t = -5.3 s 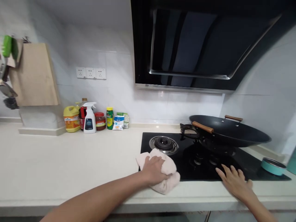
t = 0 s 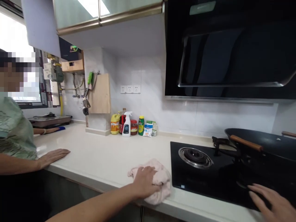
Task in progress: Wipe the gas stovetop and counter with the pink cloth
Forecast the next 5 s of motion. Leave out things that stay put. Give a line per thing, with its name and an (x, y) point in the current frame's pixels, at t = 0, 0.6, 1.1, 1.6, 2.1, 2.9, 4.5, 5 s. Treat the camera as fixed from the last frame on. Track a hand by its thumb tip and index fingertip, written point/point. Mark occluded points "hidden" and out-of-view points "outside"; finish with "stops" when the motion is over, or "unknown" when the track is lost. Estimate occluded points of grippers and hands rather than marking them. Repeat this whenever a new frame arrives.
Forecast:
pink cloth: (155, 181) (161, 186) (185, 178) (186, 173) (174, 153) (176, 145) hidden hidden
left hand: (161, 189)/(158, 173) (160, 193)/(165, 176) (168, 163)/(169, 160) (170, 166)/(171, 160) (170, 162)/(171, 156) (169, 162)/(170, 159) (167, 162)/(167, 164) (169, 169)/(170, 168)
right hand: (252, 194)/(249, 189) (167, 193)/(162, 177) (198, 185)/(190, 173) (177, 177)/(177, 169) (168, 152)/(169, 150) (168, 144)/(171, 143) unknown

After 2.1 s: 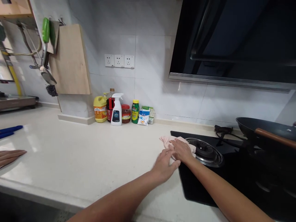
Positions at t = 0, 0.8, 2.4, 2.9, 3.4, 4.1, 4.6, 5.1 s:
pink cloth: (177, 147) (177, 136) hidden hidden hidden (177, 140) (218, 175) (217, 162)
left hand: (178, 164)/(177, 154) (178, 165)/(176, 158) (173, 164)/(172, 165) (176, 173)/(177, 169) (176, 176)/(177, 170) (174, 164)/(174, 163) (173, 162)/(172, 163) (173, 162)/(171, 165)
right hand: (170, 146)/(170, 143) (168, 135)/(171, 133) unknown

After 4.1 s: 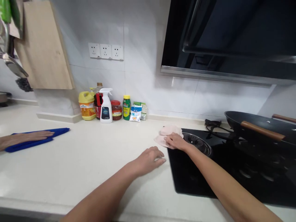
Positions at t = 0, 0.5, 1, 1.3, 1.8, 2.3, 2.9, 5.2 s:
pink cloth: (169, 136) (207, 168) (206, 155) (208, 150) (204, 140) (182, 133) (174, 146) (162, 130)
left hand: (165, 160)/(165, 159) (164, 158)/(163, 160) (163, 159)/(162, 161) (164, 160)/(163, 161) (166, 164)/(165, 163) (165, 168)/(165, 164) (163, 157)/(163, 159) (170, 165)/(165, 150)
right hand: (165, 138)/(170, 146) (202, 158)/(208, 164) (209, 161)/(208, 150) (211, 152)/(210, 146) (200, 139)/(201, 135) (173, 129)/(177, 132) (171, 154)/(177, 151) (158, 130)/(162, 127)

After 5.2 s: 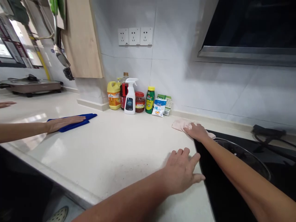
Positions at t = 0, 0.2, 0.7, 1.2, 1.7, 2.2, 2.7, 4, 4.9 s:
pink cloth: (190, 128) (185, 133) (205, 193) (195, 172) (191, 168) (194, 171) (172, 206) (184, 129) (165, 188)
left hand: (207, 179)/(198, 156) (200, 163)/(193, 147) (201, 167)/(199, 167) (206, 169)/(199, 155) (198, 159)/(187, 142) (198, 181)/(190, 160) (182, 220)/(164, 183) (192, 128)/(184, 124) (168, 191)/(172, 177)
right hand: (184, 128)/(190, 125) (181, 136)/(184, 130) (212, 212)/(204, 183) (191, 169)/(186, 154) (190, 161)/(183, 146) (209, 167)/(202, 166) (215, 162)/(208, 170) (210, 157)/(212, 169) (212, 163)/(214, 177)

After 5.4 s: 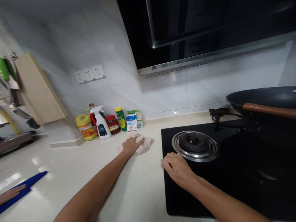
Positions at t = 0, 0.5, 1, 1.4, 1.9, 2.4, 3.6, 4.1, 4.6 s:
pink cloth: (137, 145) (154, 137) (153, 178) (146, 217) (152, 171) (153, 143) (113, 194) (140, 193) (152, 154)
left hand: (142, 141)/(138, 138) (160, 134)/(155, 132) (160, 178)/(157, 168) (151, 221)/(153, 197) (160, 173)/(158, 162) (158, 142)/(155, 137) (115, 190)/(117, 178) (144, 190)/(144, 177) (159, 151)/(155, 148)
right hand: (163, 160)/(168, 170) (165, 156)/(168, 166) (165, 158)/(168, 167) (165, 161)/(167, 168) (165, 161)/(164, 164) (165, 160)/(164, 162) (165, 162)/(165, 167) (166, 160)/(167, 165) (167, 156)/(167, 155)

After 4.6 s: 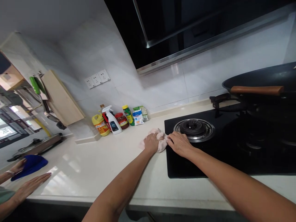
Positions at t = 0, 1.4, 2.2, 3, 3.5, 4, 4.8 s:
pink cloth: (156, 141) (163, 149) (162, 150) (162, 151) (163, 149) (171, 147) (166, 138)
left hand: (162, 137)/(159, 136) (170, 147)/(167, 141) (171, 148)/(167, 140) (170, 153)/(166, 138) (161, 152)/(159, 144) (176, 158)/(172, 142) (165, 142)/(164, 136)
right hand: (168, 140)/(168, 140) (169, 136)/(170, 142) (168, 140)/(168, 143) (167, 146)/(167, 142) (168, 140)/(170, 140) (170, 134)/(171, 131) (166, 142)/(167, 138)

